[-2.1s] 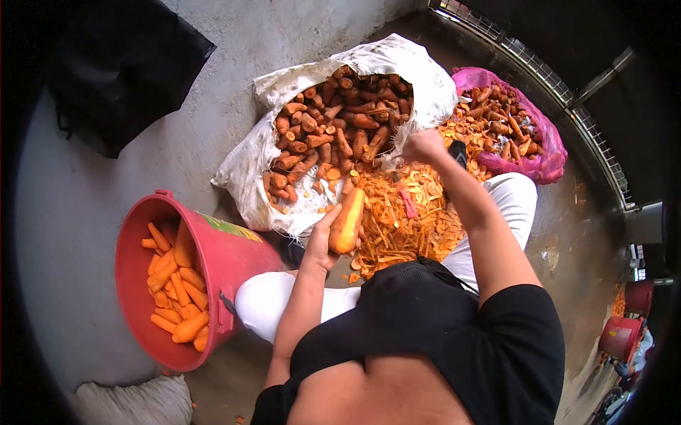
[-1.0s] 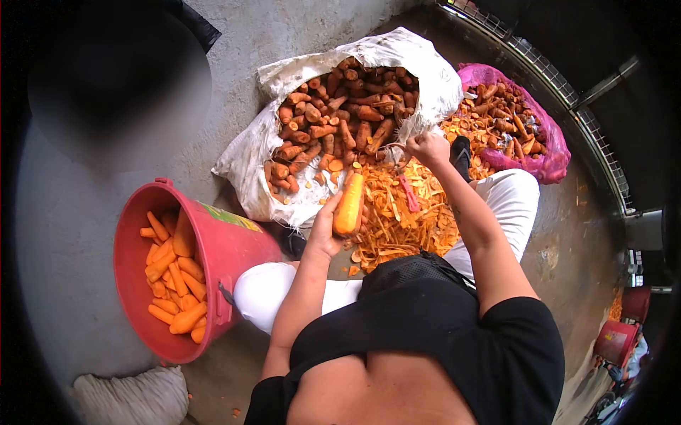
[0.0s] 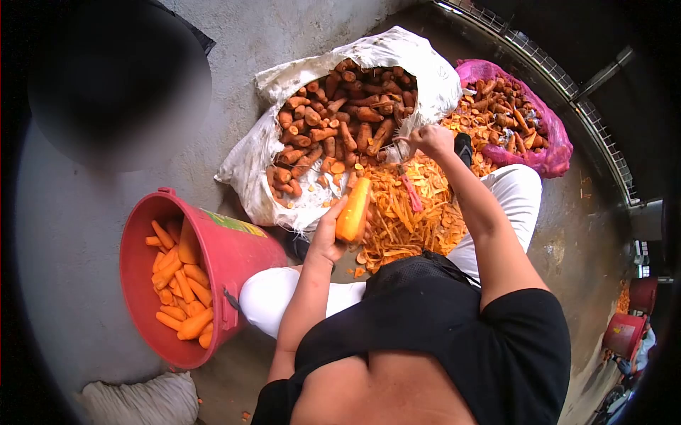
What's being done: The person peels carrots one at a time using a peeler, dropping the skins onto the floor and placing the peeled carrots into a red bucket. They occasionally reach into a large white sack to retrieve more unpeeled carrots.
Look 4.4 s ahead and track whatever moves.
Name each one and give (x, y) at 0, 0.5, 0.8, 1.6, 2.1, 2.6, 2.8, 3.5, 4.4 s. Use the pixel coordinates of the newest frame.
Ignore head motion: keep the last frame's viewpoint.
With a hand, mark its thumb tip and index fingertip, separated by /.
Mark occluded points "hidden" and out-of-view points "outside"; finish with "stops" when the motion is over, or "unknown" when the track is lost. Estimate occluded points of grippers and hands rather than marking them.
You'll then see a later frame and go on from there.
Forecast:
pink Y-shaped peeler: (402, 145) (363, 218) (393, 155) (391, 152) (360, 217) (379, 160) (363, 214) (393, 148) (380, 168)
right hand: (411, 130)/(423, 140) (365, 192)/(377, 195) (397, 142)/(414, 151) (395, 135)/(410, 146) (360, 188)/(370, 192) (393, 142)/(398, 158) (365, 188)/(376, 193) (406, 134)/(410, 149) (391, 148)/(396, 165)

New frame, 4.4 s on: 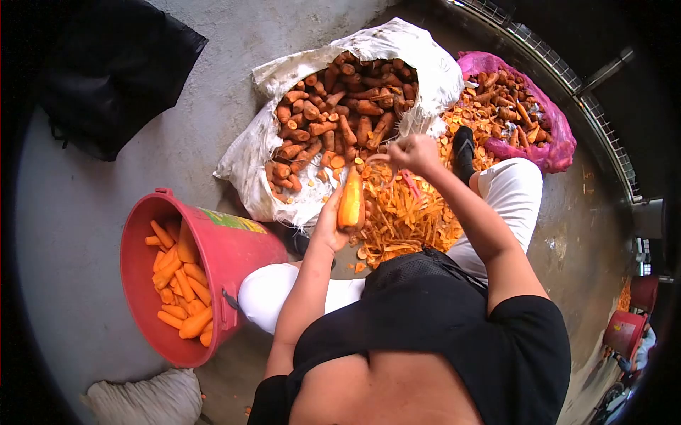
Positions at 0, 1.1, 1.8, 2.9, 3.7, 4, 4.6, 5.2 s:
large orange carrot: (351, 201) (354, 202) (356, 199) (358, 207) (365, 207) (356, 203) (364, 209) (358, 201)
pink Y-shaped peeler: (379, 165) (362, 216) (366, 209) (390, 148) (391, 146) (370, 207) (403, 138) (368, 206)
left hand: (340, 187)/(359, 189) (344, 190)/(361, 191) (344, 190)/(363, 191) (347, 195)/(366, 197) (355, 192)/(369, 195) (344, 191)/(363, 196) (355, 194)/(370, 199) (349, 187)/(368, 192)
right hand: (390, 144)/(395, 161) (364, 183)/(373, 192) (370, 183)/(382, 187) (397, 132)/(406, 143) (394, 128)/(405, 142) (374, 180)/(385, 187) (410, 123)/(422, 137) (371, 175)/(383, 185)

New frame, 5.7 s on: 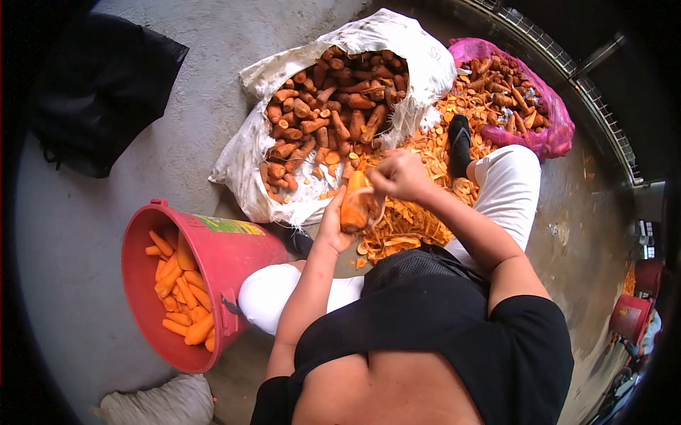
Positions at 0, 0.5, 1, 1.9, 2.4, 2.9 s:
pink Y-shaped peeler: (367, 200) (396, 149) (361, 193) (373, 155) (367, 194) (396, 133)
right hand: (371, 170)/(381, 182) (402, 130)/(415, 141) (361, 159)/(374, 169) (378, 140)/(390, 150) (372, 167)/(383, 176) (408, 116)/(416, 126)

